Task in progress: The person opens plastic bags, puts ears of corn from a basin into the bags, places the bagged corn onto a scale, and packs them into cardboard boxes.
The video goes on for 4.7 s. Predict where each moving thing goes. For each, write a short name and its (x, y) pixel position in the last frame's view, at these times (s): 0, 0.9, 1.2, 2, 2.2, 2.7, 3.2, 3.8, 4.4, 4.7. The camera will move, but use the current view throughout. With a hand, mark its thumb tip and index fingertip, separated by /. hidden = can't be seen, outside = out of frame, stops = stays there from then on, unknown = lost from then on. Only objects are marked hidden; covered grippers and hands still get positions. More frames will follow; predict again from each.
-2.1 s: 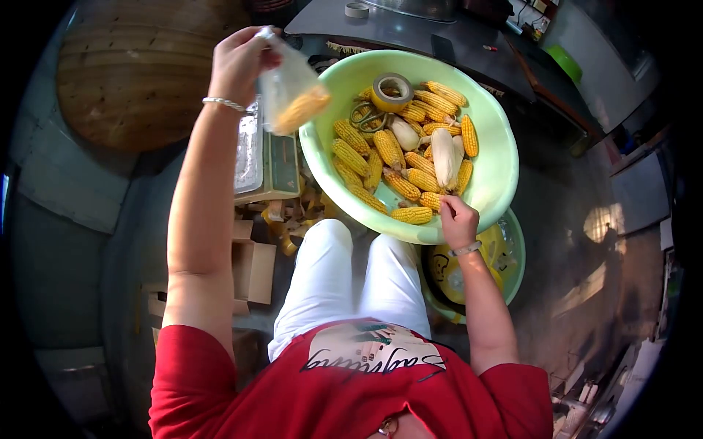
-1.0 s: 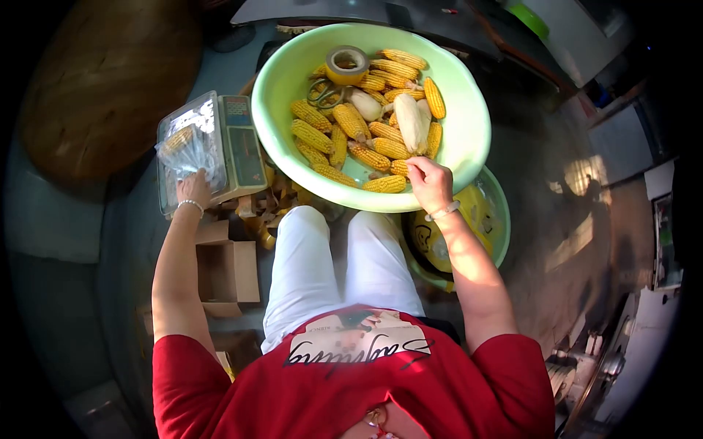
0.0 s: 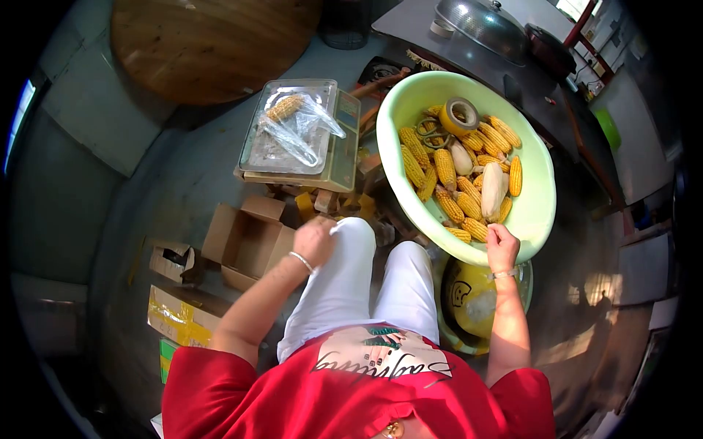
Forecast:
left hand: (334, 233)/(333, 227) (352, 232)/(351, 231) (352, 231)/(350, 230) (354, 233)/(353, 232) (354, 232)/(354, 231) (353, 233)/(353, 232) (346, 223)/(347, 224) (315, 184)/(312, 175) (326, 159)/(314, 150) (317, 146)/(316, 144)

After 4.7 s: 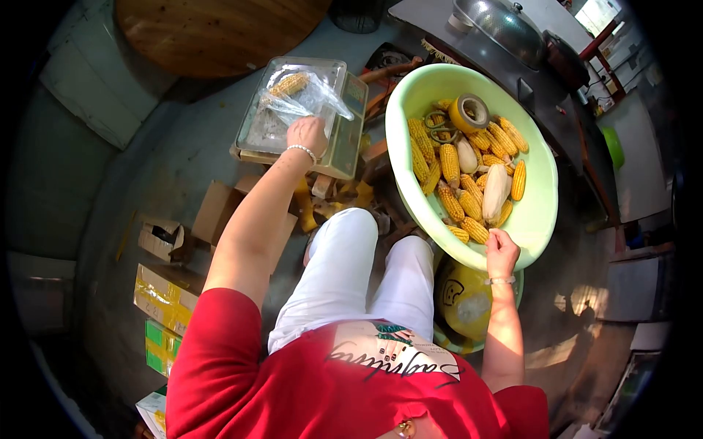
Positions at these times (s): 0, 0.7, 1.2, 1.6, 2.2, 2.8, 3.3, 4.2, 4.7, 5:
clear plastic bag with an ear of corn: (294, 94) (295, 87) (286, 85) (291, 87) (221, 174) (243, 219) (258, 211) (264, 217) (272, 225) (274, 228)
open brown cardboard box: (223, 217) (223, 217) (223, 217) (223, 217) (223, 217) (223, 217) (223, 217) (223, 217) (256, 224) (256, 229)
left hand: (321, 130)/(320, 127) (344, 95)/(344, 74) (335, 78)/(329, 77) (284, 47)/(283, 51) (205, 150)/(209, 141) (231, 208)/(232, 210) (257, 223)/(256, 225) (270, 245)/(269, 244) (276, 246)/(276, 247) (282, 252)/(278, 251)

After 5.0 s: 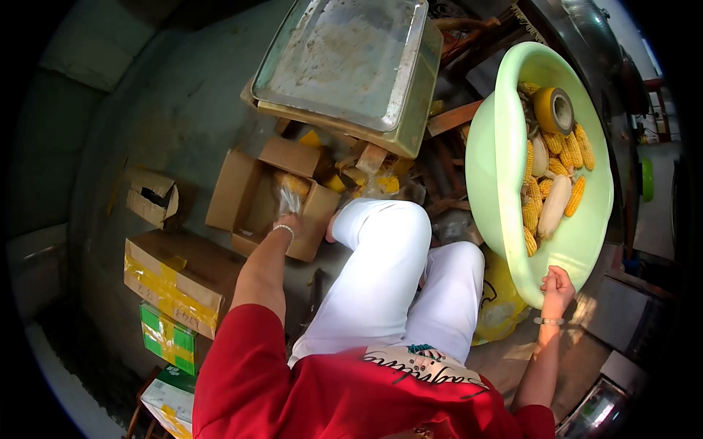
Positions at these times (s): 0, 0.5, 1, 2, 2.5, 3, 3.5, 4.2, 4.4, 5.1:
clear plastic bag with an ear of corn: (291, 190) (291, 188) (297, 228) (434, 87) (392, 96) (372, 91) (360, 92) (359, 93) (370, 87) (386, 115)
left hand: (299, 220)/(294, 217) (294, 211)/(291, 212) (300, 190)/(293, 187) (429, 14)/outside (412, 63)/(407, 15) (345, 41)/(359, 33) (359, 44)/(374, 34) (341, 38)/(346, 33) (359, 16)/(363, 13) (392, 71)/(385, 61)
right hand: (550, 273)/(550, 268) (550, 274)/(549, 269) (542, 267)/(560, 240) (385, 34)/(380, 43) (403, 5)/(378, 32) (382, 39)/(370, 42) (376, 41)/(370, 39) (386, 59)/(379, 47) (386, 29)/(380, 19) (402, 61)/(404, 45)

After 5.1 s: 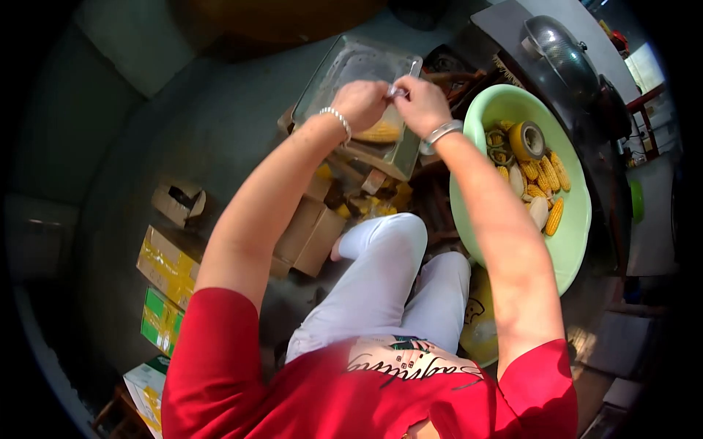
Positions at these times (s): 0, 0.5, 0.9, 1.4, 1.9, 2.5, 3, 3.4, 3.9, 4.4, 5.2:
clear plastic bag with an ear of corn: (380, 123) (287, 155) (284, 224) (303, 209) (301, 209) stops
left hand: (387, 106)/(384, 100) (288, 128)/(291, 141) (275, 204)/(278, 205) (293, 200)/(296, 200) (296, 208)/(294, 206) (302, 229)/(296, 222) (291, 236)/(285, 236) (314, 225)/(310, 223) (424, 204)/(430, 199) (521, 208)/(514, 207) (518, 213)/(514, 209)
right hand: (392, 98)/(394, 90) (488, 198)/(489, 176) (472, 238)/(486, 198) (471, 236)/(484, 198) (473, 238)/(486, 202) (473, 238)/(486, 202) (472, 240)/(487, 204) (471, 236)/(484, 199) (477, 237)/(494, 204) (482, 248)/(487, 243) (507, 337)/(506, 331)

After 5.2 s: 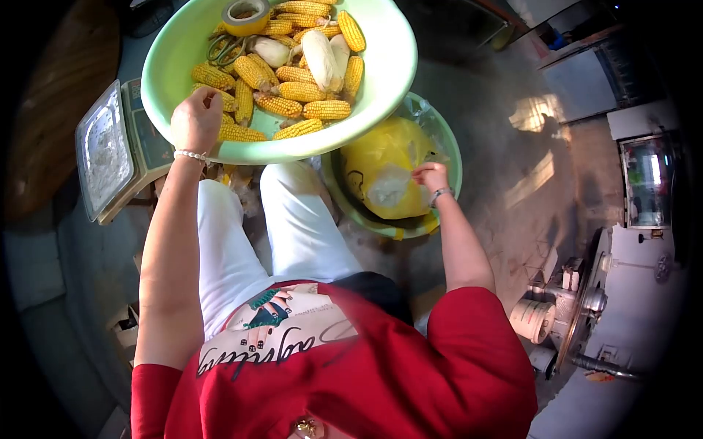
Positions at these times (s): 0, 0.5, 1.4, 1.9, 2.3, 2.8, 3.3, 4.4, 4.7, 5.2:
clear plastic bag: (390, 189) (386, 188) (365, 156) (232, 191) (195, 187) (211, 177) (220, 179) (209, 135) (236, 129) (263, 104)
left hand: (216, 95)/(214, 95) (216, 96)/(214, 96) (306, 164)/(300, 138) (185, 171)/(196, 161) (170, 164)/(181, 154) (240, 200)/(234, 166) (190, 183)/(195, 171) (198, 137)/(198, 140) (207, 117)/(207, 122) (231, 114)/(225, 115)
right hand: (420, 174)/(411, 171) (386, 183)/(387, 181) (376, 140)/(365, 140) (274, 160)/(275, 172) (218, 224)/(199, 154) (225, 165)/(220, 164) (282, 176)/(254, 115) (229, 109)/(213, 92) (256, 128)/(266, 121) (308, 101)/(288, 96)

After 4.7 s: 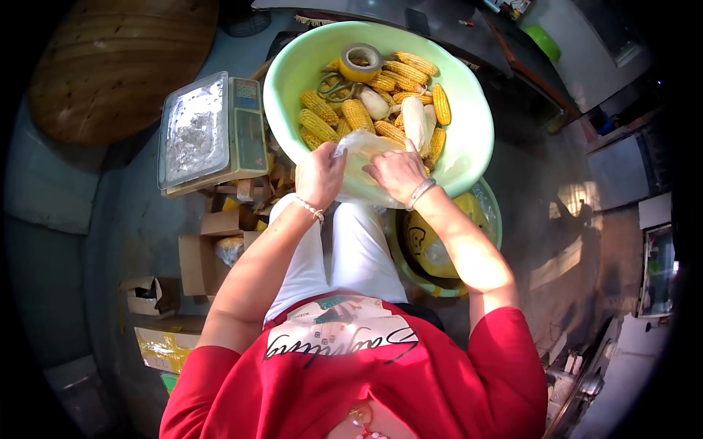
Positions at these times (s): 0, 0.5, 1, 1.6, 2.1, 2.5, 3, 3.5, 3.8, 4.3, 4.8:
clear plastic bag: (365, 170) (378, 155) (385, 161) (361, 165) (372, 163) (379, 161) (371, 167) (374, 160) (378, 160) (380, 152) (373, 156)
yellow ear of corn: (356, 116) (356, 116) (356, 116) (330, 121) (338, 100) (398, 133) (364, 163) (372, 163) stops
left hand: (343, 151)/(336, 153) (352, 153)/(344, 151) (356, 152)/(345, 156) (345, 154)/(344, 156) (346, 152)/(344, 154) (357, 150)/(345, 154) unknown
right hand: (373, 173)/(381, 170) (407, 161)/(389, 151) (364, 107)/(366, 111) (314, 116)/(328, 112) (342, 117)/(343, 109) (399, 152)/(381, 131) (371, 166)/(369, 153) (382, 150)/(380, 135) (403, 162)/(404, 162) (401, 141)/(400, 146) (398, 162)/(395, 149)

